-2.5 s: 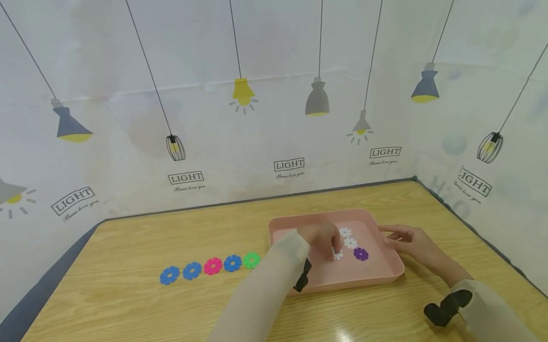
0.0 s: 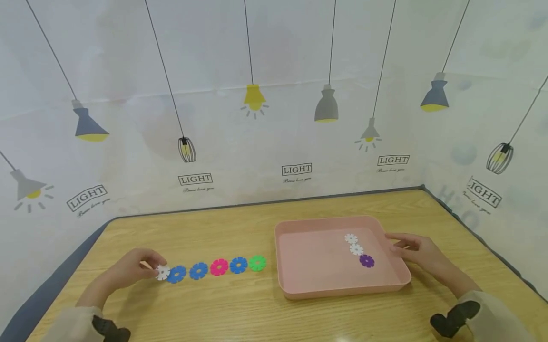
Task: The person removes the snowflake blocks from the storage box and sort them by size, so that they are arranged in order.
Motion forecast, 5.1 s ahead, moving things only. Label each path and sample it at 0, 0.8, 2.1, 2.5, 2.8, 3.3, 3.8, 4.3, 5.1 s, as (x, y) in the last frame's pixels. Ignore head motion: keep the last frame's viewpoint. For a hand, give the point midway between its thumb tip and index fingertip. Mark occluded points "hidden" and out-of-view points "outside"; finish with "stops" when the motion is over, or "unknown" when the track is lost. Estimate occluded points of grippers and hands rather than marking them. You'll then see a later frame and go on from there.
left hand: (170, 265) (163, 269) (254, 238) (302, 242) (320, 245) (338, 243) (352, 243) (352, 245) (349, 251)

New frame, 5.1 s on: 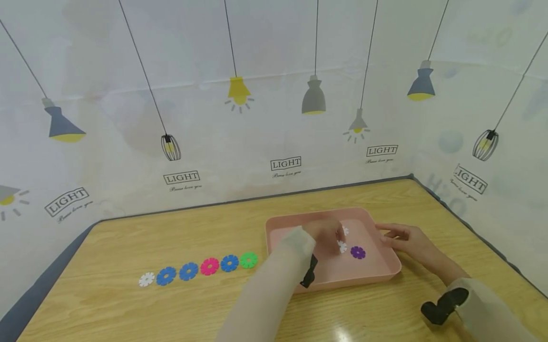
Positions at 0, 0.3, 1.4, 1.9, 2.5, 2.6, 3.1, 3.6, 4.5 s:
small white snowflake block: (342, 247) (340, 246) (281, 234) (219, 246) (157, 266) (149, 269) (127, 280) stops
left hand: (340, 244) (339, 242) (284, 228) (224, 239) (166, 258) (158, 260) (134, 271) (136, 270) (141, 264)

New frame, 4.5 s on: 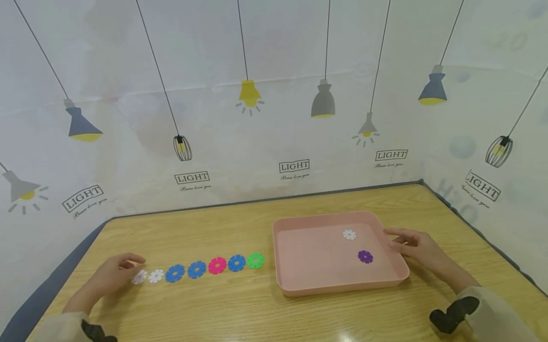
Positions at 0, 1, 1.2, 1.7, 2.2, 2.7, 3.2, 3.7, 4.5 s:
left hand: (151, 261) (268, 218) (290, 215) (329, 219) (345, 226) (351, 229) (349, 234) (349, 237) (341, 234)

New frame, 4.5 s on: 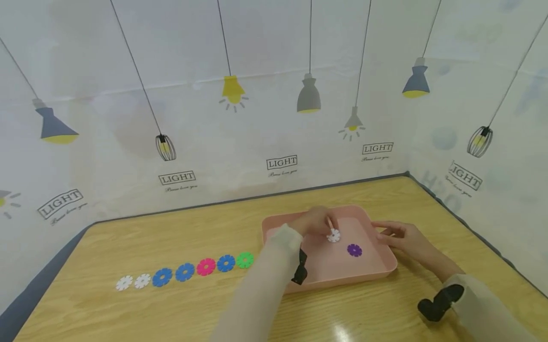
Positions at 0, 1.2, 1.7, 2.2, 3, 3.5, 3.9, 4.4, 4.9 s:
small white snowflake block: (334, 236) (261, 230) (212, 252) (143, 267) (105, 286) stops
left hand: (330, 229) (262, 224) (215, 243) (152, 259) (112, 277) (113, 276) (112, 273) (169, 235) (252, 221)

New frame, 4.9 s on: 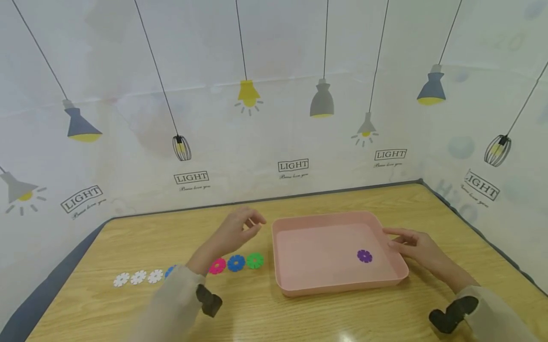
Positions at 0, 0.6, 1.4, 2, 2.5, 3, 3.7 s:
small purple snowflake block: (365, 256) (365, 256) (365, 256) (365, 255) (357, 253) (352, 251) (312, 241)
left hand: (264, 223) (323, 233) (357, 246) (362, 250) (354, 250) (349, 245) (314, 235)

